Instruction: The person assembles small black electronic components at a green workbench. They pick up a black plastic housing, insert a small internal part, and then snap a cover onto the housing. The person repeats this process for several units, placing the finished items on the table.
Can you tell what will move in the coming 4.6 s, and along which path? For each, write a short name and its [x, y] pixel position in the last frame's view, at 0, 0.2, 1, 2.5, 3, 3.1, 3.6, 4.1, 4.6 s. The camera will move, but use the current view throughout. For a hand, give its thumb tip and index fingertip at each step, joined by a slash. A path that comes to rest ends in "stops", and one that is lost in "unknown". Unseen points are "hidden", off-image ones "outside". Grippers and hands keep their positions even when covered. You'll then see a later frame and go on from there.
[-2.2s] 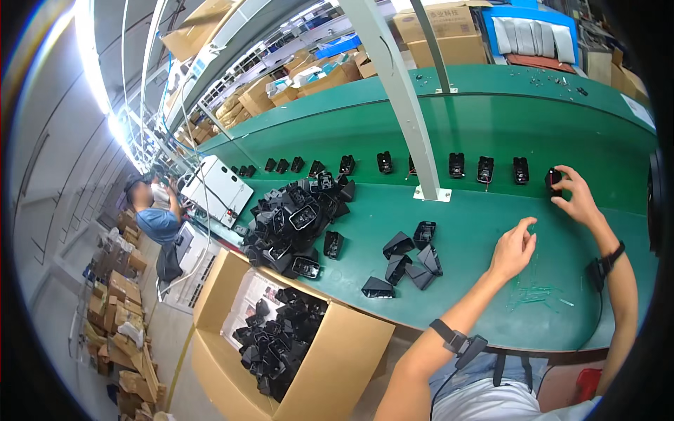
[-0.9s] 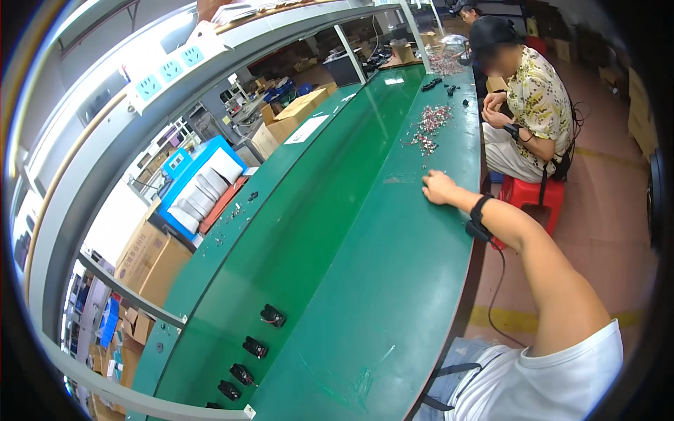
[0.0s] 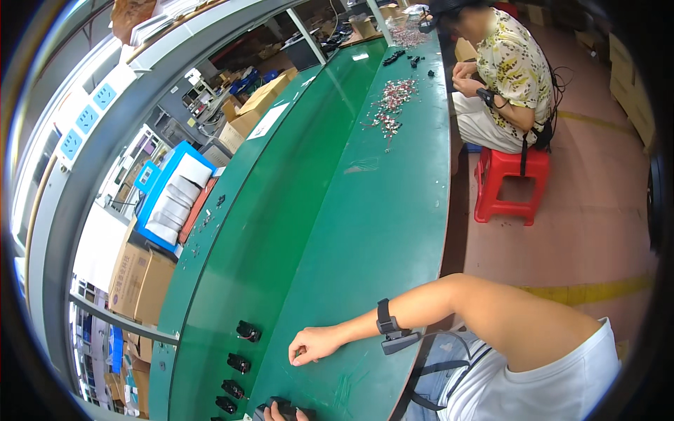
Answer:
black plastic housing: [280, 408] [276, 405] [309, 369] [296, 375] [297, 371] [296, 371] [295, 375] stops
left hand: [300, 411]/[271, 403] [291, 404]/[262, 396] [317, 366]/[300, 361] [293, 378]/[289, 370] [295, 374]/[292, 369] [295, 374]/[292, 369] [280, 379]/[286, 366] stops

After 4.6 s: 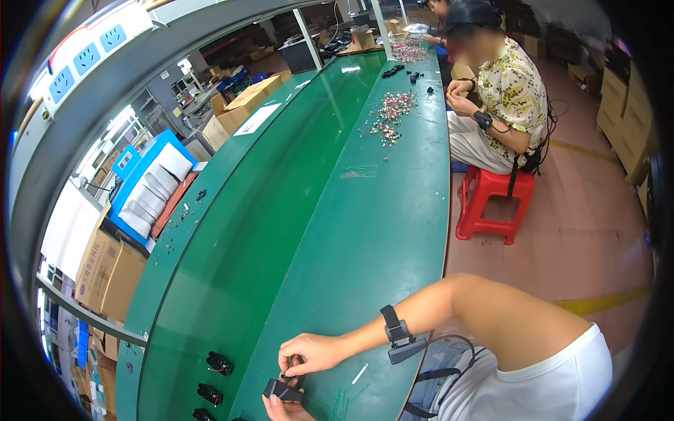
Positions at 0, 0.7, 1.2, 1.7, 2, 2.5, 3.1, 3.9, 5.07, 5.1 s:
black plastic housing: [282, 392] [288, 389] [300, 385] [301, 384] [298, 386] [301, 391] [306, 385] stops
left hand: [272, 395]/[272, 382] [286, 387]/[272, 382] [318, 375]/[284, 372] [325, 377]/[274, 369] [324, 379]/[276, 374] [323, 380]/[267, 372] [321, 377]/[289, 370] stops
right hand: [290, 373]/[287, 369] [288, 367]/[288, 363] [298, 370]/[296, 368] [307, 383]/[303, 378] [308, 384]/[304, 380] [319, 390]/[309, 389] [302, 374]/[304, 386] [302, 370]/[304, 379] [302, 372]/[300, 383] [302, 371]/[300, 383]

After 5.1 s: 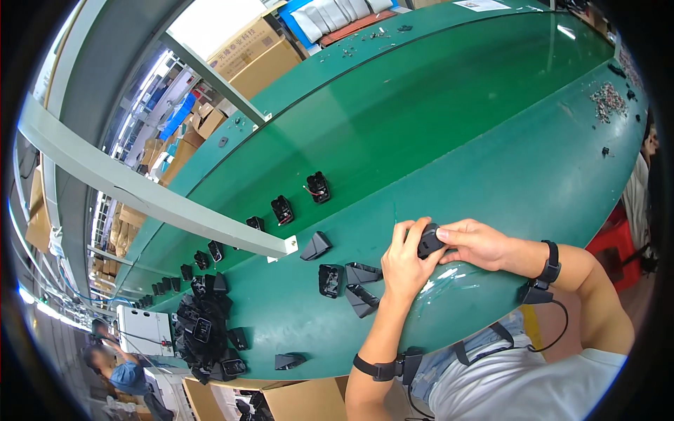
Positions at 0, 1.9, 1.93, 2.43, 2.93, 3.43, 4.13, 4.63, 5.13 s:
black plastic housing: [429, 241] [431, 242] [431, 242] [431, 243] [430, 248] [426, 249] [420, 253] [416, 255] [415, 255]
small wired switch part: hidden hidden hidden hidden hidden hidden [445, 240] [442, 241] [428, 250]
left hand: [444, 244]/[425, 220] [444, 246]/[429, 222] [445, 247]/[429, 223] [444, 246]/[429, 224] [445, 246]/[429, 221] [437, 251]/[428, 222] [445, 249]/[423, 236] [440, 248]/[428, 237] [431, 250]/[419, 244]
right hand: [440, 230]/[423, 240] [444, 234]/[441, 242] [444, 235]/[440, 243] [440, 234]/[442, 241] [442, 235]/[428, 242] [439, 240]/[435, 246] [449, 231]/[446, 237] [446, 236]/[447, 237] [433, 244]/[429, 242]

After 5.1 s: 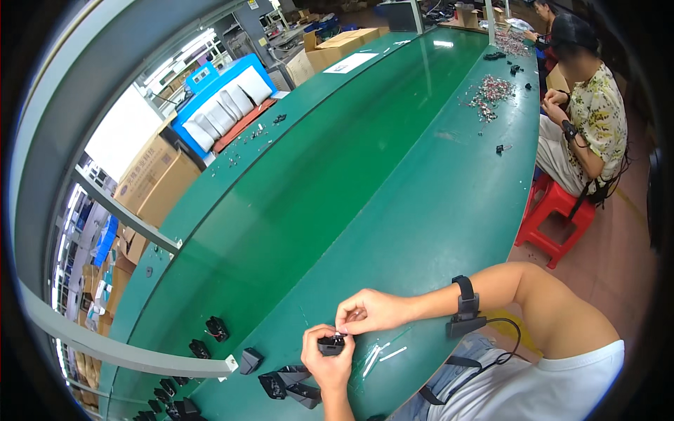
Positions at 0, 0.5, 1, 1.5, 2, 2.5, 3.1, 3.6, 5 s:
black plastic housing: [331, 344] [346, 330] [350, 327] [343, 323] [342, 319] [344, 317] [339, 318] [342, 322] [338, 319]
small wired switch part: [340, 336] [343, 325] [346, 314] [351, 307] [355, 300] [354, 300] [353, 300] [351, 308] hidden
left hand: [345, 334]/[330, 334] [352, 324]/[333, 323] [361, 322]/[335, 319] [357, 318]/[322, 309] [363, 317]/[322, 306] [366, 318]/[325, 305] [362, 316]/[322, 306] [366, 320]/[325, 308] [358, 317]/[321, 302]
right hand: [342, 330]/[340, 329] [348, 320]/[343, 318] [349, 313]/[349, 312] [349, 307]/[349, 299] [359, 297]/[357, 293] [356, 296]/[357, 291] [354, 300]/[356, 292] [355, 307]/[355, 301] [363, 325]/[343, 317]

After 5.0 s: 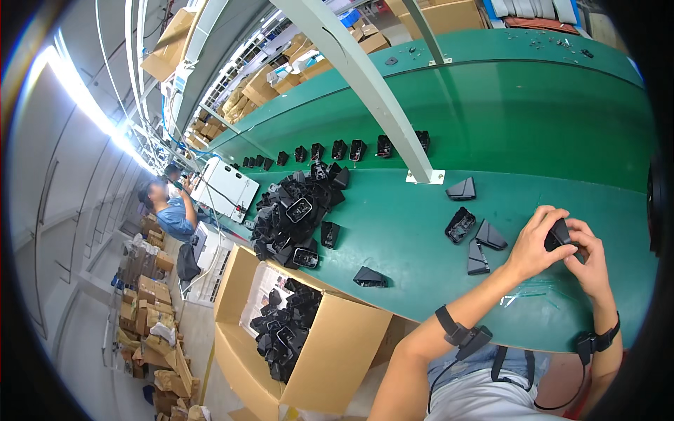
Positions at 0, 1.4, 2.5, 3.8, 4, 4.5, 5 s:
black plastic housing: [558, 236] [569, 237] [568, 232] stops
left hand: [570, 251]/[562, 211] [564, 259]/[563, 223] [564, 249]/[562, 217] [564, 253]/[560, 222] stops
right hand: [566, 260]/[561, 239] [571, 246]/[553, 246] [572, 239]/[556, 234] [568, 248]/[571, 222] [567, 252]/[571, 223] [571, 248]/[569, 225] [573, 244]/[562, 234]

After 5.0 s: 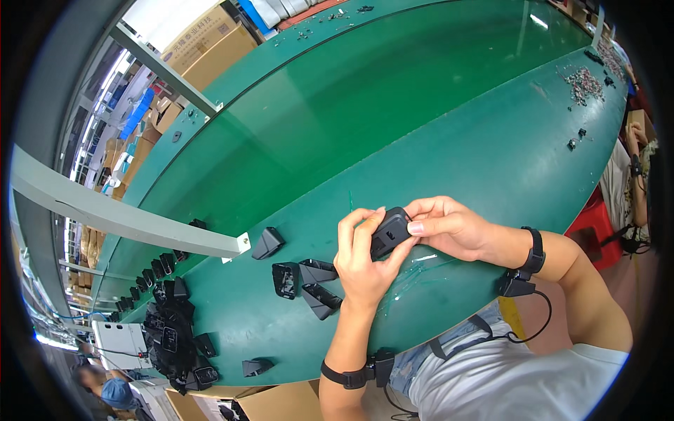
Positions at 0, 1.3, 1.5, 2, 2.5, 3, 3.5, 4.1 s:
black plastic housing: [389, 233] [387, 234] [382, 230] [323, 142] [319, 159] stops
black plastic housing: [317, 270] [317, 270] [317, 270] [317, 270] [330, 274] [343, 277] [380, 247] [372, 239]
small wired switch part: [581, 133] [581, 133] [581, 133] [581, 133] [553, 144] [508, 161] [440, 184] [402, 180]
small wired switch part: [571, 145] [571, 145] [571, 145] [571, 145] [563, 141] [554, 136] [462, 216] [416, 239]
left hand: [411, 235]/[380, 214] [411, 235]/[381, 211] [404, 229]/[374, 198] [364, 219]/[340, 198] [356, 278]/[321, 245] [354, 287]/[337, 248] [379, 235]/[369, 221] [373, 217]/[361, 212]
right hand: [412, 224]/[394, 220] [409, 224]/[393, 206] [404, 216]/[390, 195] [337, 149]/[316, 139] [538, 117]/[540, 95] [545, 138]/[545, 128] [430, 194]/[432, 183] [402, 184]/[394, 173]

